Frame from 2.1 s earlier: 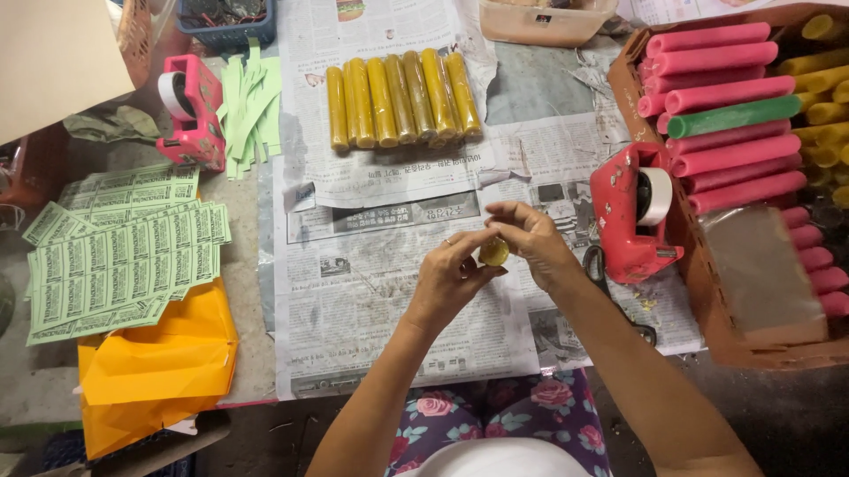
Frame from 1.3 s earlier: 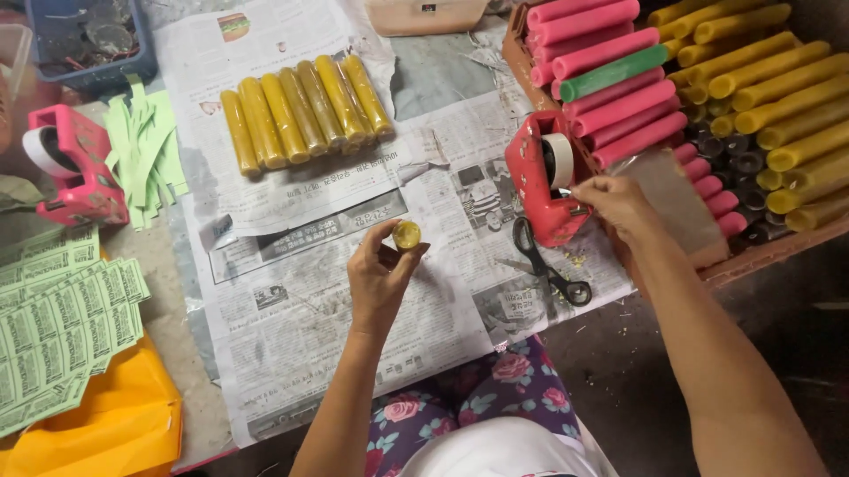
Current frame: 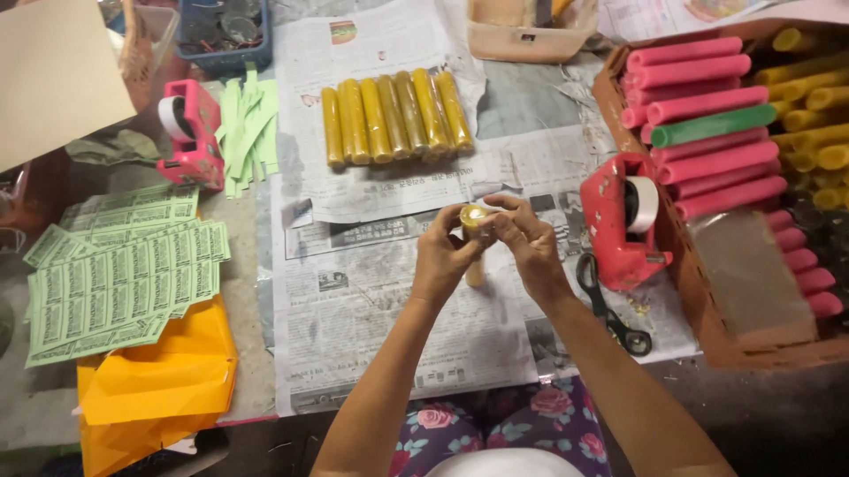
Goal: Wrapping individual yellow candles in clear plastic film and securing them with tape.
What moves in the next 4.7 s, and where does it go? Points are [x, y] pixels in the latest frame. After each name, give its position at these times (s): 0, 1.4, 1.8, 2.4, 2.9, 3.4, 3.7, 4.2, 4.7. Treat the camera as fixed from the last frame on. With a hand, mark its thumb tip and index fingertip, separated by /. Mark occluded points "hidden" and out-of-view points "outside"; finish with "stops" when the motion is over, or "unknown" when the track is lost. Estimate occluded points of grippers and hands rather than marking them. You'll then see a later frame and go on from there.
yellow candle: [474, 241] [490, 252] [497, 281] [462, 251] [463, 252] [470, 255] [470, 254] [466, 252] [459, 250]
piece of clear tape: hidden hidden hidden hidden hidden [640, 238] [657, 274] [569, 269] [463, 217]
left hand: [492, 238]/[473, 208] [499, 269]/[500, 231] [509, 308]/[527, 284] [488, 260]/[453, 217] [474, 249]/[457, 219] [477, 256]/[467, 223] [477, 254]/[465, 222] [475, 250]/[459, 213] [468, 247]/[458, 206]
right hand: [498, 216]/[482, 221] [487, 227]/[483, 215] [504, 259]/[484, 280] [464, 271]/[463, 246] [653, 238]/[657, 231] [649, 241]/[649, 240] [660, 280]/[661, 281] [581, 276]/[571, 273] [485, 215]/[463, 219]

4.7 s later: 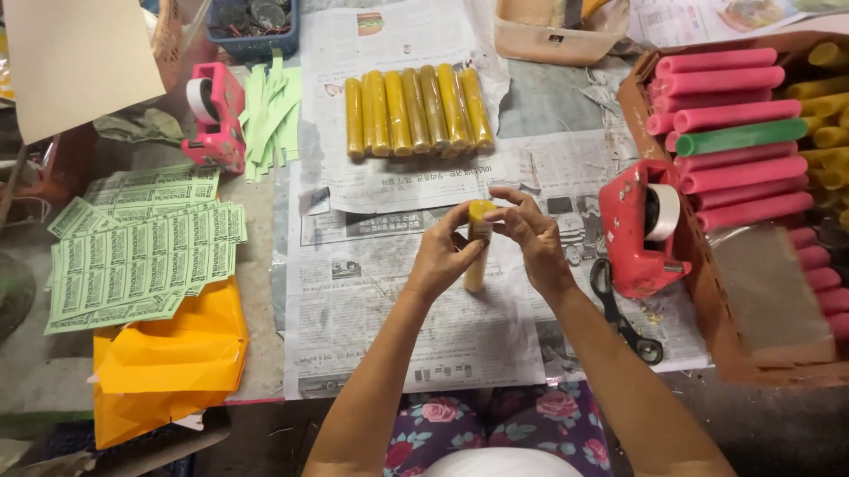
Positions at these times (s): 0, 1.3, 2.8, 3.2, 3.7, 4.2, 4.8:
yellow candle: [478, 245] [496, 266] [477, 263] [485, 261] [488, 257] [492, 264] [503, 281]
piece of clear tape: hidden hidden [612, 304] [540, 252] [496, 226] hidden hidden
left hand: [486, 243]/[479, 201] [504, 279]/[500, 236] [500, 257]/[483, 233] [506, 257]/[488, 225] [517, 269]/[487, 217] [506, 257]/[502, 230] [513, 300]/[493, 235]
right hand: [508, 211]/[485, 214] [492, 247]/[476, 223] [622, 302]/[619, 304] [562, 262]/[539, 260] [515, 224]/[494, 229] [501, 250]/[501, 231] [490, 255]/[477, 247]

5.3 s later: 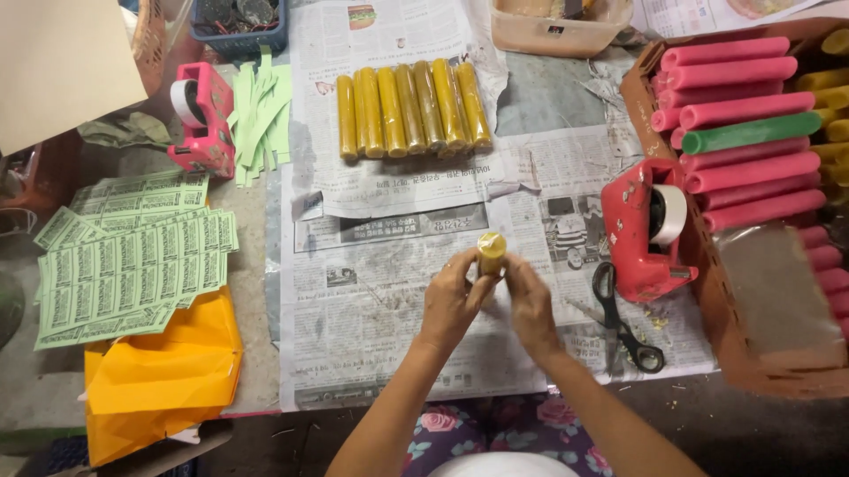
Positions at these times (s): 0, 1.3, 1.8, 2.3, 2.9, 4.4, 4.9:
yellow candle: [490, 265] [470, 96] stops
yellow candle: hidden outside outside outside outside [587, 329] [671, 312]
left hand: [499, 279]/[486, 251] [488, 344]/[489, 319] [467, 344]/[466, 321] [464, 346]/[463, 322] [447, 342]/[446, 322] [593, 384]/[586, 348] [558, 354]/[560, 349]
right hand: [504, 273]/[491, 255] [629, 283]/[610, 243] outside outside outside [735, 283]/[731, 245] [742, 278]/[708, 255]

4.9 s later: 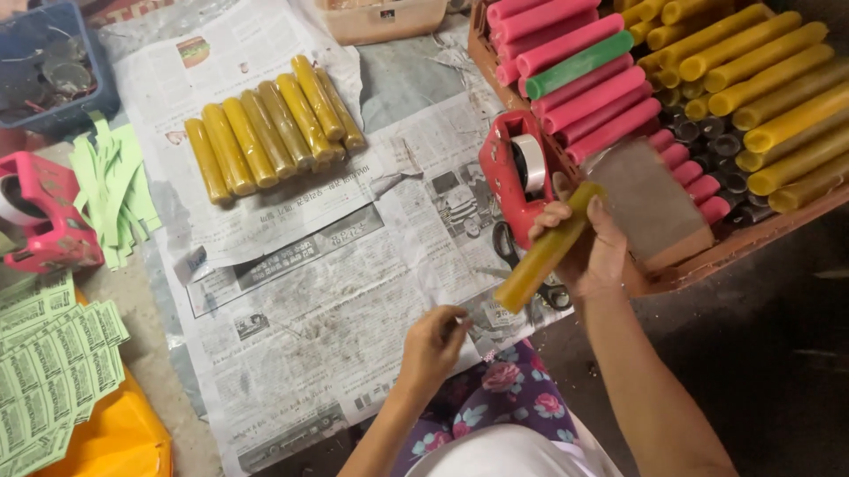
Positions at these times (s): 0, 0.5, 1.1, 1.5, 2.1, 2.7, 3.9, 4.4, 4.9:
yellow candle: [549, 248] [454, 299] [384, 309] [380, 311] [372, 317] [239, 389] [286, 366] [289, 369] [310, 331]
clear plastic film sheet: hidden [647, 205] [647, 202] [650, 196] [607, 143] [345, 310] [395, 260] [474, 93] hidden
left hand: [469, 322]/[469, 316] [467, 335]/[467, 308] [401, 336]/[401, 309] [397, 336]/[395, 310] [389, 341]/[385, 318] [267, 407]/[259, 389] [307, 385]/[298, 365] [308, 385]/[303, 369] [328, 351]/[324, 338]
right hand: [584, 198]/[557, 186] [604, 177]/[597, 164] [676, 204]/[687, 197] [708, 186]/[703, 168] [615, 161]/[612, 140] [363, 279]/[359, 229] [437, 242]/[433, 209] [473, 103]/[478, 83] [672, 184]/[691, 169]

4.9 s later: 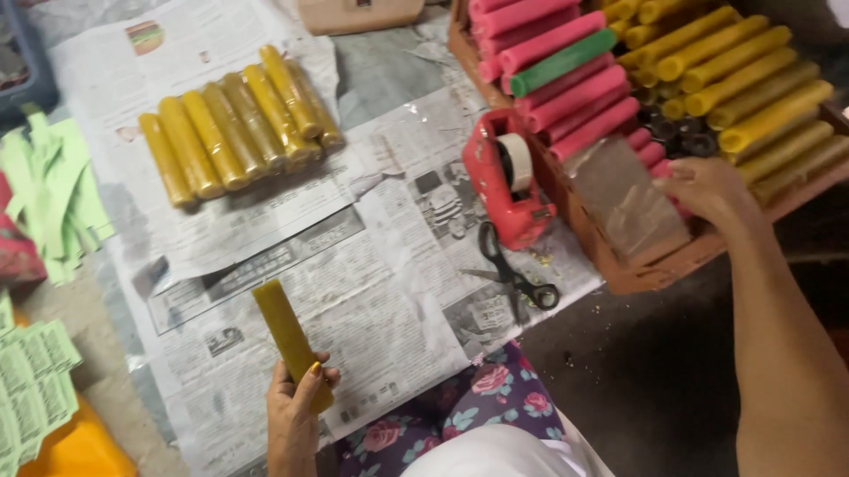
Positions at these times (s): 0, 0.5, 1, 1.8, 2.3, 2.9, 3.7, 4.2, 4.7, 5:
yellow candle: [293, 344] [293, 359] [296, 357] [287, 369] [258, 404] [307, 367] [442, 272] [436, 283] [399, 273] [435, 276]
clear plastic film sheet: [626, 201] [623, 202] [623, 201] [605, 167] [354, 316] [343, 347] [366, 331] [363, 323] stops
left hand: [314, 366]/[308, 351] [315, 377]/[308, 362] [318, 377]/[310, 358] [309, 387]/[305, 372] [274, 424]/[269, 405] [313, 403]/[291, 366] [362, 339]/[365, 315] [348, 315]/[344, 288] [348, 317]/[349, 316] [355, 332]/[349, 308]
right hand: [654, 184]/[670, 168] [648, 201]/[662, 188] [668, 201]/[667, 193] [651, 148]/[647, 154] [385, 268]/[380, 268] [346, 312]/[296, 318] [466, 301]/[444, 268] [455, 314]/[441, 282] [418, 302]/[408, 265] [449, 304]/[440, 273]

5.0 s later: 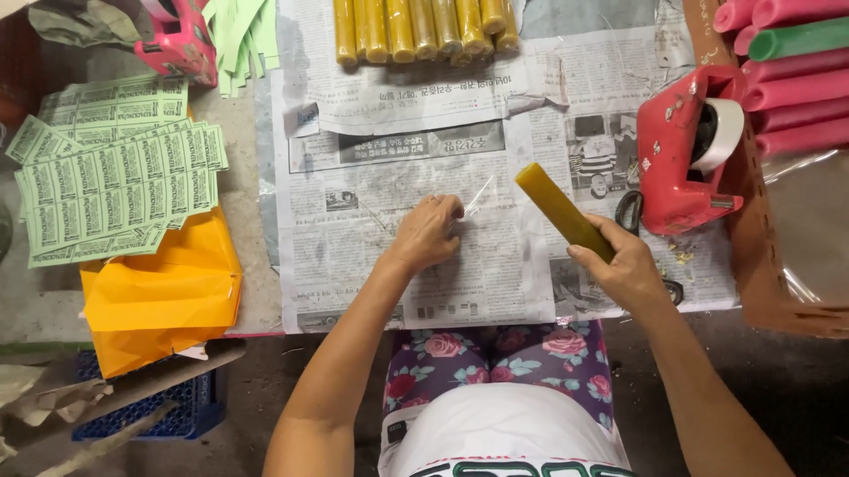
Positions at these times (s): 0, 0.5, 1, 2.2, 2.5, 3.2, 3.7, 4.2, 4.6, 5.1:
yellow candle: [568, 217] [547, 198] [468, 219] [473, 227] [476, 228] [486, 223] stops
clear plastic film sheet: [467, 233] [472, 247] [470, 259] [480, 242] [482, 238] [486, 225] [485, 228] [486, 228] [485, 225] [484, 220]
piece of clear tape: hidden hidden hidden hidden hidden hidden hidden [736, 190] [693, 227] [498, 235]
left hand: [453, 242]/[456, 219] [461, 231]/[462, 236] [458, 245]/[462, 253] [462, 237]/[460, 249] [465, 235]/[462, 246] [468, 232]/[469, 224] [470, 239]/[472, 222] [467, 241]/[470, 224] [466, 238]/[469, 221] [463, 228]/[467, 215]
right hand: [571, 250]/[574, 217] [561, 234]/[562, 196] [493, 239]/[482, 209] [486, 233]/[475, 220] [487, 232]/[478, 220] [509, 235]/[505, 214] [760, 188]/[762, 189] [751, 193]/[749, 190] [706, 221]/[707, 225] [507, 244]/[501, 230]

